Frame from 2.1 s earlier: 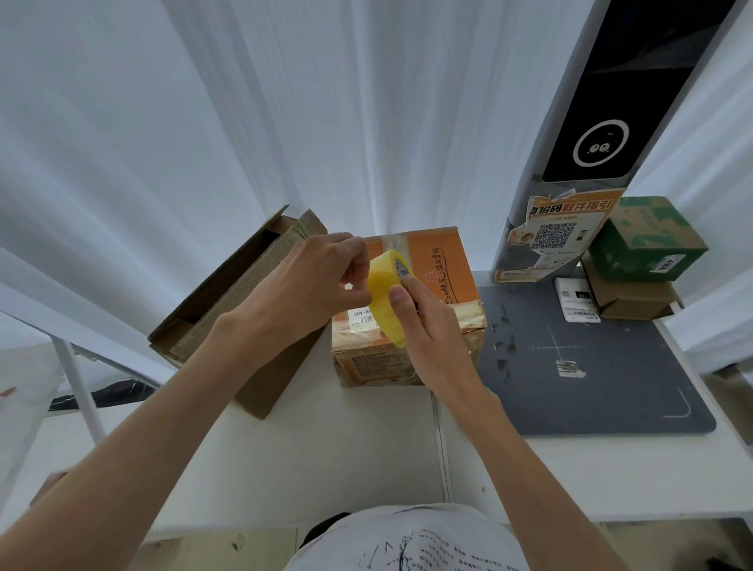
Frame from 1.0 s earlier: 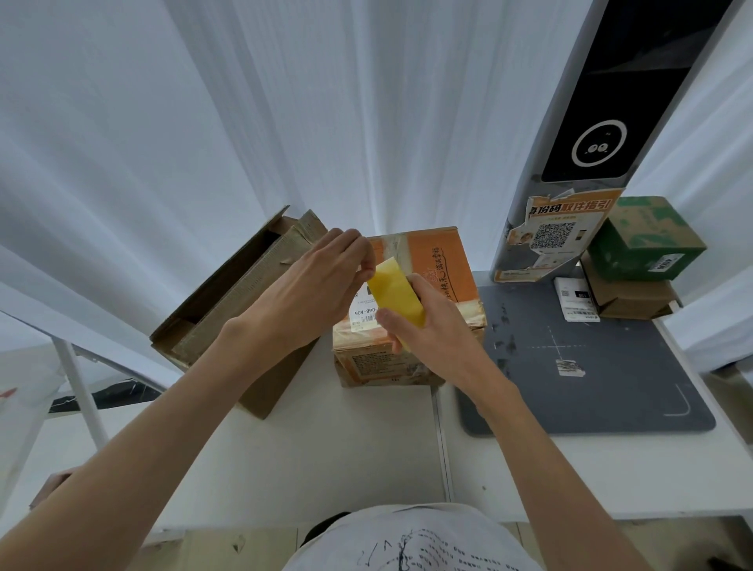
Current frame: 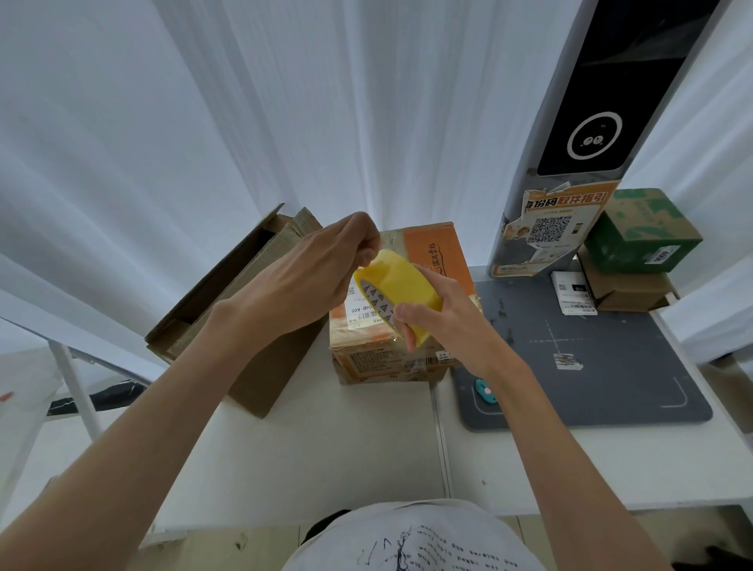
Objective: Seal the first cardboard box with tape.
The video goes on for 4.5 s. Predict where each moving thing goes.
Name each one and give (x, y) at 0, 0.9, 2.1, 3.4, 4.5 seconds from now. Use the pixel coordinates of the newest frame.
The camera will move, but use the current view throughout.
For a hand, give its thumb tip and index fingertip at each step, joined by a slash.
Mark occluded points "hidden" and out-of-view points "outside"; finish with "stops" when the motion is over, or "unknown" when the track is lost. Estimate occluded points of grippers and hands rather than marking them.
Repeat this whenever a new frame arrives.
yellow tape roll: (397, 294) (394, 292) (400, 282) (397, 288) (416, 299)
left hand: (354, 249)/(363, 256) (378, 252)/(373, 256) (355, 210)/(359, 219) (374, 229)/(361, 198) (388, 223)/(378, 207)
right hand: (389, 307)/(377, 282) (377, 307)/(376, 286) (420, 260)/(410, 251) (386, 283)/(380, 295) (407, 304)/(432, 272)

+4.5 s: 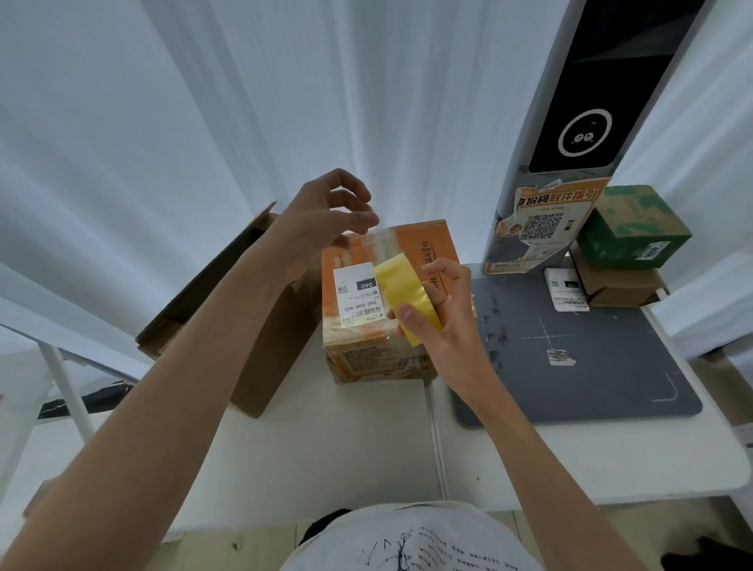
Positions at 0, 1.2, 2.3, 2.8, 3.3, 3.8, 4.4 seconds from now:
yellow tape roll: (407, 297) (461, 325) (469, 354) (442, 350) (496, 354) (538, 379) (515, 386)
left hand: (378, 221)/(368, 204) (430, 261)/(419, 240) (415, 277)/(419, 256) (422, 300)/(416, 287) (482, 326)/(462, 310) (397, 281)/(398, 282) (353, 281)/(316, 275)
right hand: (398, 301)/(422, 269) (452, 319)/(465, 277) (467, 316)/(465, 326) (456, 351)/(455, 328) (509, 359)/(515, 341) (524, 377)/(528, 367) (418, 255)/(429, 231)

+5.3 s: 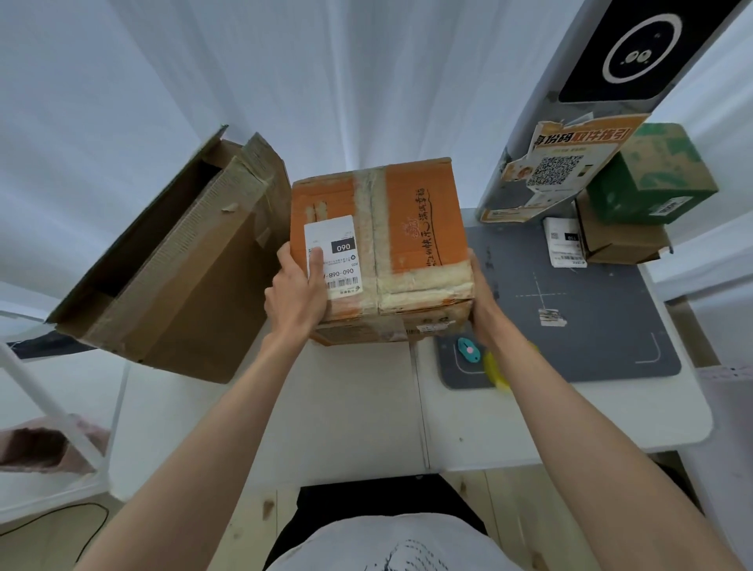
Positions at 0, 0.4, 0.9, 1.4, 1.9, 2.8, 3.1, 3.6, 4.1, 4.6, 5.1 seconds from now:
orange cardboard box: (381, 247) (386, 188) (373, 223) (344, 214) (331, 222) (326, 165) (336, 137) (397, 233) (468, 221) (541, 271) (518, 250)
brown cardboard box with white label: (367, 333) (367, 333) (367, 333) (367, 333) (367, 333) (367, 333) (367, 333) (367, 333) (367, 333) (372, 256) (370, 257)
left hand: (316, 247)/(291, 241) (298, 234)/(309, 244) (365, 230)/(336, 224) (310, 228)/(312, 243) (261, 245)/(280, 256) (195, 180)/(240, 189) (289, 110)/(280, 115) (368, 233)/(317, 208) (413, 211)/(391, 210) (405, 268)/(378, 244) (340, 315)/(307, 271)
right hand: (462, 249)/(432, 266) (453, 144)/(476, 182) (358, 214)/(433, 182) (401, 194)/(395, 181) (415, 252)/(429, 253) (439, 233)/(392, 240) (446, 209)/(433, 200) (479, 249)/(473, 251) (549, 262)/(505, 264) (555, 291)/(535, 312) (440, 290)/(439, 298)

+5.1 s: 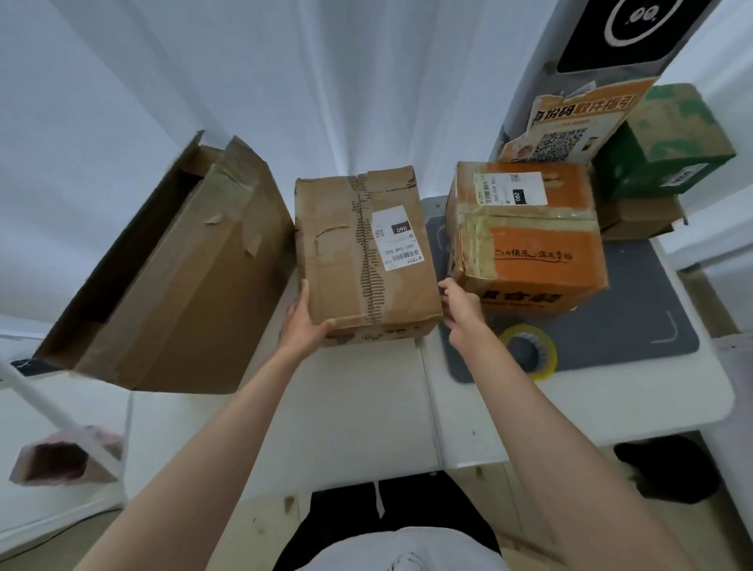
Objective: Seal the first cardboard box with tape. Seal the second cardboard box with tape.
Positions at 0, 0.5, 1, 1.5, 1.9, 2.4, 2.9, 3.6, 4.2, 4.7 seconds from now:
yellow tape roll: (526, 353) (526, 353) (526, 353) (526, 353) (526, 353) (526, 353) (526, 353) (525, 354) (477, 345) (449, 357)
brown cardboard box with white label: (367, 255) (353, 293) (330, 343) (324, 341) (336, 344) (345, 336) (351, 332) stops
left hand: (340, 319)/(303, 276) (334, 347)/(294, 309) (300, 387)/(247, 397) (304, 371)/(279, 377) (318, 373)/(258, 363) (366, 336)/(359, 302) (403, 363)/(393, 308) (416, 336)/(402, 310) (456, 308)/(466, 298) (433, 316)/(448, 317)
right hand: (442, 285)/(442, 293) (416, 350)/(426, 321) (415, 308)/(422, 306) (413, 290)/(423, 265) (413, 340)/(448, 306) (444, 344)/(448, 332) (436, 353)/(443, 339) (532, 378)/(525, 364) (487, 385)/(486, 362) (472, 395)/(464, 373)

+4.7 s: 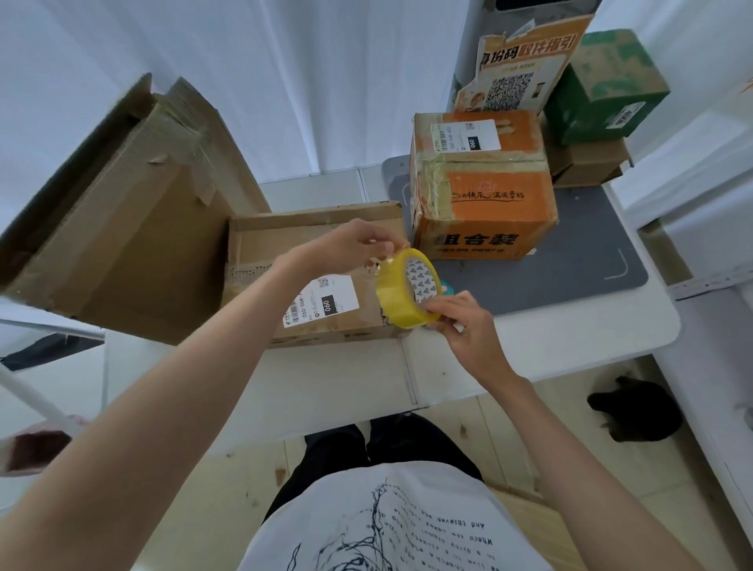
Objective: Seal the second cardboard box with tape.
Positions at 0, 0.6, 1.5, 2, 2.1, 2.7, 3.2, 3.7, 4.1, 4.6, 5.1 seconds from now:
yellow tape roll: (408, 287) (395, 281) (391, 352) (393, 374) (391, 371) (378, 380) (335, 292) (336, 286) (336, 275) (331, 269) (331, 269)
small teal cutter: (446, 291) (446, 291) (446, 291) (446, 291) (446, 291) (446, 291) (446, 291) (446, 291) (441, 292) (436, 294) (449, 271)
left hand: (390, 247)/(405, 249) (372, 233)/(373, 238) (347, 216)/(350, 220) (381, 263)/(380, 257) (380, 269)/(381, 263) (362, 293)/(369, 299) (328, 229)/(328, 221) (340, 310)/(324, 234) (337, 290)/(327, 217) (332, 274)/(323, 204) (333, 270)/(322, 200)
right hand: (433, 322)/(423, 302) (403, 318)/(402, 304) (390, 310)/(380, 338) (394, 349)/(379, 359) (392, 353)/(379, 357) (384, 373)/(371, 376) (335, 279)/(325, 279) (345, 273)/(330, 285) (436, 266)/(436, 268) (441, 302)/(449, 293) (450, 269)/(452, 271)

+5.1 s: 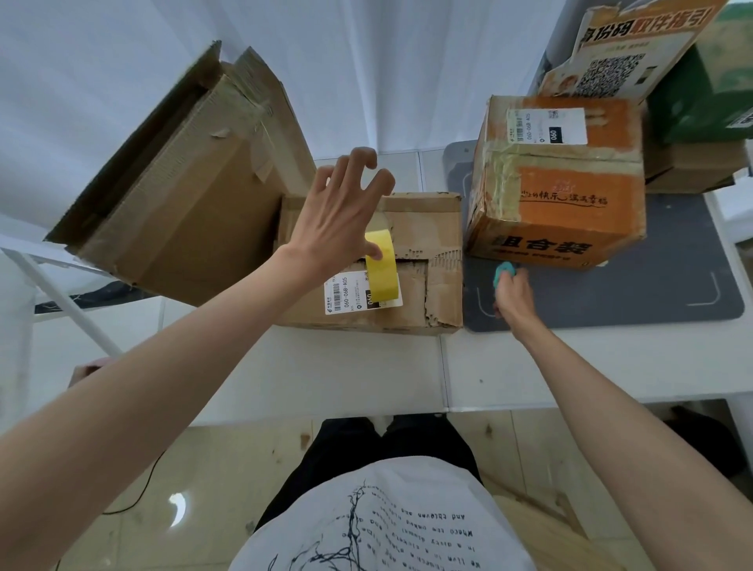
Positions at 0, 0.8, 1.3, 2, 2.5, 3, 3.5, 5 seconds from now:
small teal cutter: (504, 274) (398, 210) (393, 220) (386, 222) (405, 224) (497, 269) hidden (511, 290)
left hand: (381, 264)/(378, 189) (379, 257)/(377, 179) (379, 253)/(377, 178) (385, 255)/(384, 181) (384, 253)/(383, 181) (382, 257)/(377, 180) (385, 263)/(380, 186) (382, 249)/(377, 232)
right hand: (505, 273)/(506, 274) (401, 216)/(401, 213) (392, 224)/(397, 219) (388, 226)/(384, 214) (402, 228)/(405, 219) (496, 270)/(495, 267) (508, 272)/(510, 265) (371, 263)/(381, 232)

